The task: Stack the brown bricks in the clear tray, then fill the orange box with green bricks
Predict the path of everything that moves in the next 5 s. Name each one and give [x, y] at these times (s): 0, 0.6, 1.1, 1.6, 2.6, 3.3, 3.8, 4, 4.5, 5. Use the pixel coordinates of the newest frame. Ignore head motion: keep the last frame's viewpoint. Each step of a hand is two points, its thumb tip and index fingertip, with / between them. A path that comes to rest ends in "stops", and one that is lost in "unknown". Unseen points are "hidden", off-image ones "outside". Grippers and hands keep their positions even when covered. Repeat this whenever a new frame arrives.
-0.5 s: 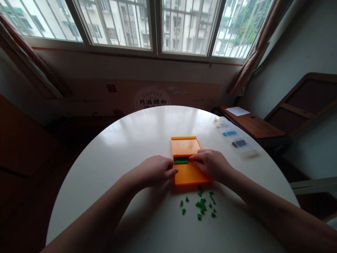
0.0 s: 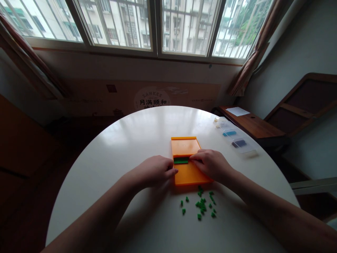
left hand: [178, 171]/[171, 177] [179, 171]/[170, 177] [179, 173]/[168, 179] [176, 193]/[162, 195] [179, 200]/[162, 199] [178, 199]/[161, 199] [181, 195]/[161, 196] [181, 195]/[161, 196] [181, 196]/[161, 196] [184, 200]/[163, 200]
right hand: [193, 160]/[190, 161] [193, 160]/[190, 161] [201, 156]/[196, 155] [209, 157]/[197, 157] [209, 158]/[195, 161] [210, 157]/[197, 161] [218, 153]/[216, 157] [220, 156]/[218, 161] [212, 151]/[206, 154] [213, 146]/[223, 164]

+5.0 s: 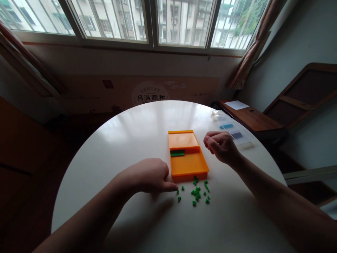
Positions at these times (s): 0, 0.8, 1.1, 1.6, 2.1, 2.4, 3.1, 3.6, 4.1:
small green brick: [193, 193] [193, 193] [193, 193] [193, 193] [193, 193] [193, 193] [188, 191] [188, 187] [178, 164]
left hand: [178, 188]/[160, 190] [179, 188]/[162, 192] [174, 187]/[161, 193] [172, 187]/[161, 195] [179, 184]/[176, 190] [183, 193]/[188, 198] [181, 193]/[184, 197] [184, 190]/[184, 194] [176, 165]/[177, 168]
right hand: [206, 138]/[216, 154] [204, 176]/[199, 180] [212, 173]/[207, 178] [214, 178]/[209, 184] [209, 184]/[211, 185] [210, 182]/[212, 185] [210, 181]/[213, 185] [211, 181]/[213, 184] [208, 181]/[213, 185]

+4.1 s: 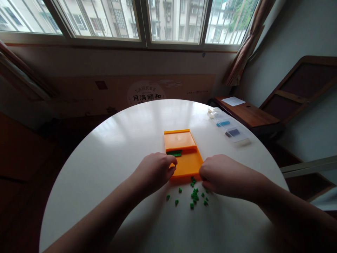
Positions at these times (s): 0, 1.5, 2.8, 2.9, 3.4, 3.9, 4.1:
left hand: [172, 167]/[174, 171] [170, 155]/[170, 156] [171, 166]/[174, 169] [171, 166]/[174, 170] [174, 168]/[176, 171] stops
right hand: [205, 182]/[211, 186] [206, 182]/[207, 188] [187, 164]/[189, 170] [185, 164]/[186, 171] [185, 165]/[185, 166] [184, 165]/[182, 166] [184, 165]/[182, 166]

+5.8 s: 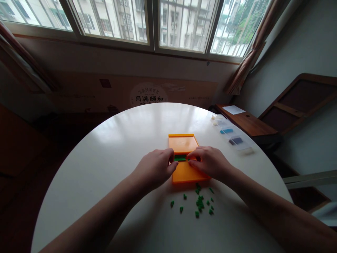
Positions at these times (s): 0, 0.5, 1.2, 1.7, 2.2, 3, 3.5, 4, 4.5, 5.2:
left hand: [176, 164]/[172, 165] [175, 163]/[167, 166] [176, 165]/[169, 168] [176, 165]/[170, 168] [176, 165]/[169, 168] [173, 201]/[155, 202] [176, 201]/[157, 202] [177, 198]/[157, 202] [176, 198]/[158, 201] [175, 198]/[158, 202]
right hand: [191, 161]/[188, 160] [192, 161]/[190, 162] [189, 159]/[189, 160] [189, 159]/[189, 160] [189, 159]/[189, 161] [199, 162]/[197, 164] [210, 183]/[209, 187] [219, 193]/[213, 198] [218, 195]/[214, 201] [217, 191]/[207, 196]

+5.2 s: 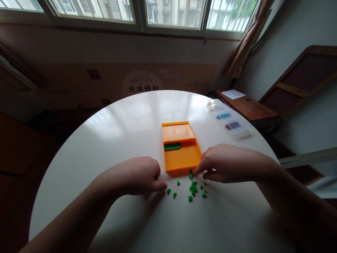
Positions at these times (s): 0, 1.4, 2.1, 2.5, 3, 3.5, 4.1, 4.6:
small green brick: hidden [196, 177] [185, 150] [183, 149] [180, 150] stops
left hand: [166, 186]/[150, 191] [165, 188]/[150, 192] [164, 155]/[149, 165] [162, 155]/[151, 165] [163, 163]/[150, 170] [162, 163]/[151, 171] [162, 163]/[150, 170] [163, 169]/[148, 178]
right hand: [209, 176]/[199, 182] [203, 177]/[203, 184] [189, 150]/[186, 153] [185, 150]/[184, 151] [183, 150]/[185, 151] [181, 148]/[183, 150] [183, 148]/[184, 150] [198, 157]/[196, 161]

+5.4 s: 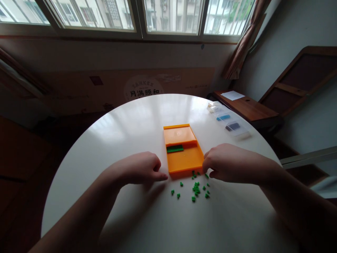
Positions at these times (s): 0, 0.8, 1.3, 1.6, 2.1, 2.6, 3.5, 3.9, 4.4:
small green brick: [206, 176] [205, 174] [195, 157] [189, 155] [188, 152] [183, 148] stops
left hand: [167, 177]/[151, 181] [167, 178]/[150, 180] [168, 179]/[150, 181] [168, 180]/[150, 181] stops
right hand: [215, 173]/[206, 178] [211, 174]/[211, 179] [203, 157]/[202, 161] [193, 155]/[189, 154] [193, 151]/[189, 153] [190, 149]/[184, 149] [189, 147]/[184, 148] [189, 147]/[184, 148] [195, 144]/[188, 145]

